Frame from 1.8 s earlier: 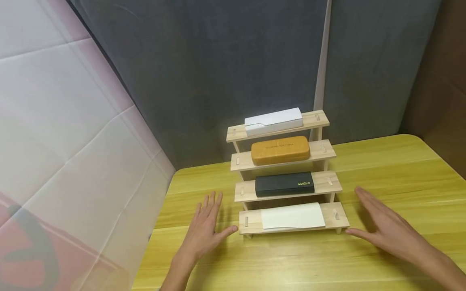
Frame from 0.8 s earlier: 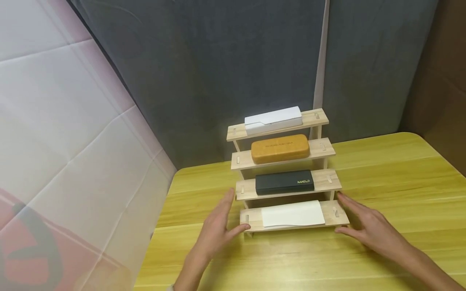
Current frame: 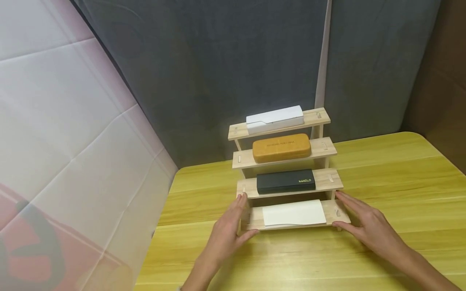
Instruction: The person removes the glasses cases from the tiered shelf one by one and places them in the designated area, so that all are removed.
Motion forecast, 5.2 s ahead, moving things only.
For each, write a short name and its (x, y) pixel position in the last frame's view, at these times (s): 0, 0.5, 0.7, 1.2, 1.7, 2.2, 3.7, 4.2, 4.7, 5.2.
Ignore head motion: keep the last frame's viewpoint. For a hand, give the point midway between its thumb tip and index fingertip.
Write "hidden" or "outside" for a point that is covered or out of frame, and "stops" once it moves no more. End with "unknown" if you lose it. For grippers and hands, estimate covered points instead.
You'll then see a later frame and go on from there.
right hand: (323, 207) (317, 213) (311, 213) (307, 212) stops

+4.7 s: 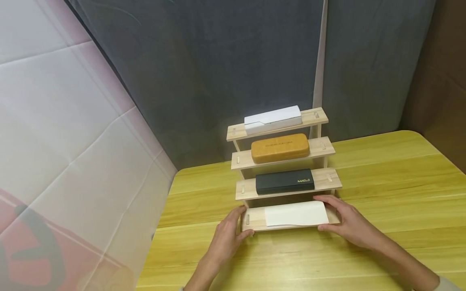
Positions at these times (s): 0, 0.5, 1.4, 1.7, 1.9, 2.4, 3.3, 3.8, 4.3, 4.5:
cream-white glasses case: (296, 214) (299, 214) (302, 215) (308, 216) (316, 215) (345, 194) (364, 145) (369, 134) (362, 145) (359, 151)
right hand: (304, 211) (304, 211) (309, 212) (318, 211) (328, 210) (361, 192) (378, 146) (381, 135) (367, 145) (364, 149)

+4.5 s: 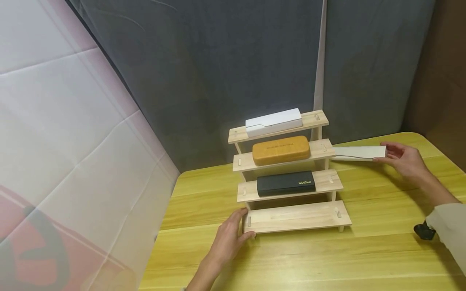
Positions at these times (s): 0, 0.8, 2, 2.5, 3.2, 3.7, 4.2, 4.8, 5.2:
right hand: (365, 151) (370, 155) (359, 148) (339, 154) (310, 181) (302, 184) (297, 181) stops

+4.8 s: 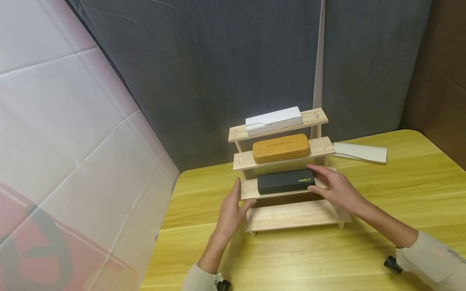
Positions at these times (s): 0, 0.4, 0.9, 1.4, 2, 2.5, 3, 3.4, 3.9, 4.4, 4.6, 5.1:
black glasses case: (286, 181) (287, 181) (286, 182) (287, 181) (287, 181) (288, 181) (288, 181) (291, 182) (300, 182) (314, 177) (322, 176) (338, 174)
right hand: (297, 176) (297, 177) (296, 178) (296, 179) (296, 179) (296, 180) (296, 180) (300, 181) (311, 181) (328, 178) (334, 177) (353, 175)

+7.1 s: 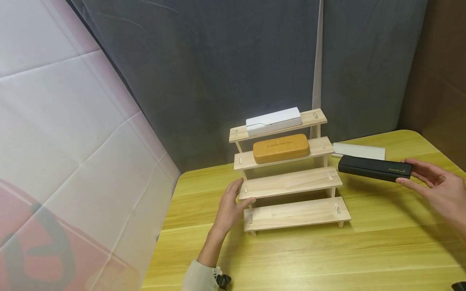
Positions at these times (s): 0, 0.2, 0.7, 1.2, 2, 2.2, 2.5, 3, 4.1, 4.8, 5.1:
black glasses case: (375, 169) (372, 169) (365, 173) (359, 171) (361, 168) (361, 167) (361, 166) (362, 165) (373, 173) stops
left hand: (239, 187) (239, 187) (239, 187) (239, 187) (239, 187) (239, 187) (239, 187) (239, 187) (239, 187) (227, 173) (228, 167)
right hand: (388, 168) (385, 170) (372, 174) (368, 175) (371, 168) (371, 166) (372, 165) (373, 163) (378, 158) (357, 143) (339, 141)

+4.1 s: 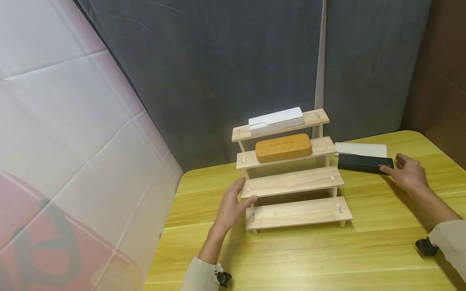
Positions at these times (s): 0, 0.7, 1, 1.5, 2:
left hand: (241, 186) (230, 172) (231, 166) (234, 161) (236, 157)
right hand: (381, 158) (360, 143) (342, 141) (317, 146) (301, 145)

